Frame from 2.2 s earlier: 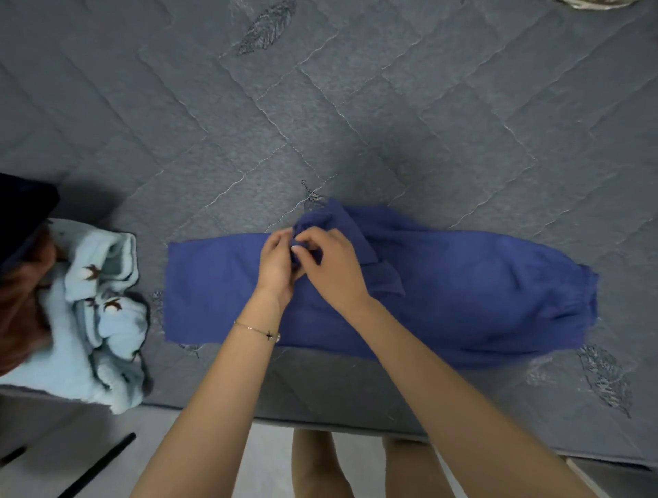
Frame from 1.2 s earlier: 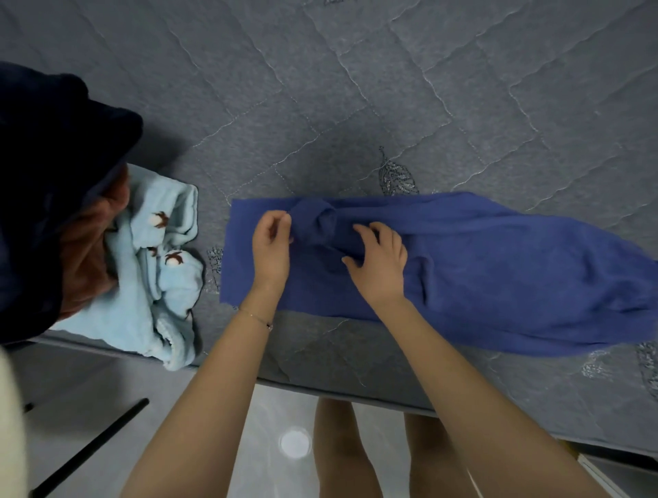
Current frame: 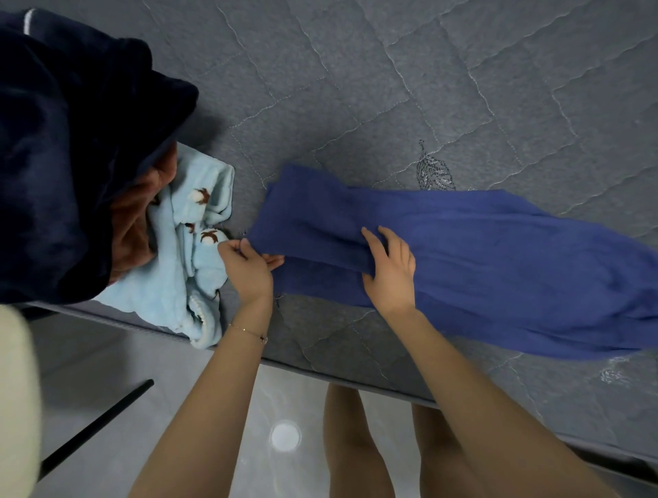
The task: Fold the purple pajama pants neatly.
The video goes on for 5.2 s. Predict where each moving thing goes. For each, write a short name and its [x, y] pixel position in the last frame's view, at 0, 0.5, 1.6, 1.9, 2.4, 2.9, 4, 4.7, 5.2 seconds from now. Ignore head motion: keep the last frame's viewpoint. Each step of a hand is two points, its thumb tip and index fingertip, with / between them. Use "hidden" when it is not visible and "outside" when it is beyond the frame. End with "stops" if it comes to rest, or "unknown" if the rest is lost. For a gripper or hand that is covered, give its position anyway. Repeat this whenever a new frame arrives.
purple pajama pants: [452, 262] [461, 265] [463, 265] [463, 265] [469, 268] [483, 268] [379, 255] [392, 253] [373, 253]
left hand: [240, 243]/[247, 246] [279, 272]/[262, 259] [574, 296]/[576, 254] [615, 305]/[622, 262] [611, 308]/[616, 263] outside [304, 217]/[301, 229] [414, 283]/[406, 234] [329, 278]/[315, 247]
right hand: [369, 272]/[368, 231] [361, 295]/[365, 273] [601, 303]/[652, 272] [641, 298]/outside outside outside [406, 268]/[432, 229] [468, 239]/[485, 234] [432, 222]/[433, 212]

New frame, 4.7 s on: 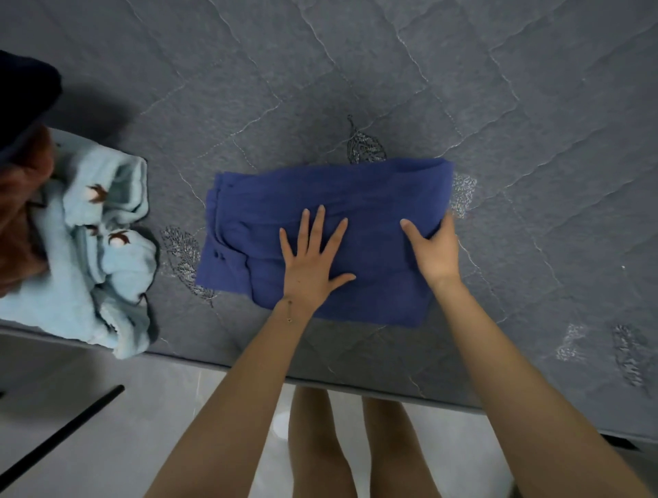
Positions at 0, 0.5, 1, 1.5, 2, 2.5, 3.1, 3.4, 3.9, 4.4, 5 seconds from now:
purple pajama pants: [334, 241] [303, 245] [263, 237] [262, 235] [266, 246] [244, 194] [252, 191] [216, 190] hidden hidden hidden
left hand: [353, 272]/[340, 220] [257, 274]/[240, 242] [228, 269]/[212, 252] [230, 260]/[199, 248] [232, 273]/[231, 269] [180, 204]/[194, 205] [233, 198]/[223, 197] [199, 203]/[192, 200] outside unknown
right hand: [404, 221]/[423, 215] [356, 205]/[359, 194] [239, 231]/[245, 193] [282, 258]/[321, 212] [293, 276]/[298, 275] [314, 196]/[297, 200] [288, 192]/[300, 197] [264, 193]/[272, 188] outside unknown

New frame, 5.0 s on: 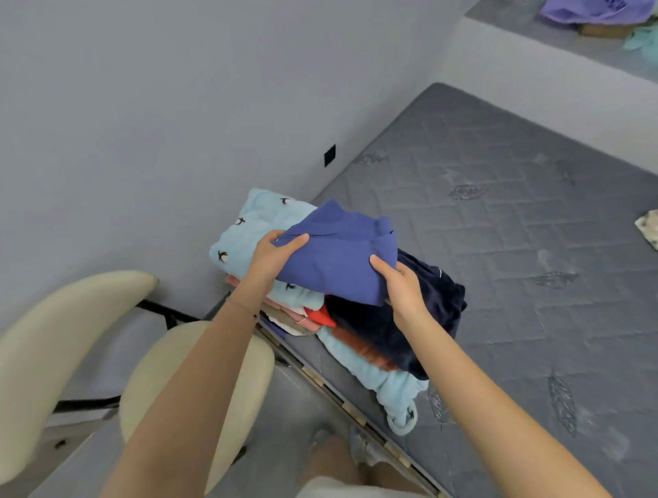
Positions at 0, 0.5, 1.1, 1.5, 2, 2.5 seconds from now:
purple pajama pants: [337, 253] [260, 201] [253, 208] stops
left hand: [307, 235]/[299, 234] [258, 197]/[249, 198] [252, 205]/[243, 197] [289, 205]/[285, 186] [366, 236]/[369, 201] [369, 240]/[370, 204]
right hand: [372, 257]/[367, 263] [305, 227]/[302, 230] [306, 243]/[320, 252] [328, 241]/[353, 224] [371, 251]/[407, 228] [380, 254]/[413, 230]

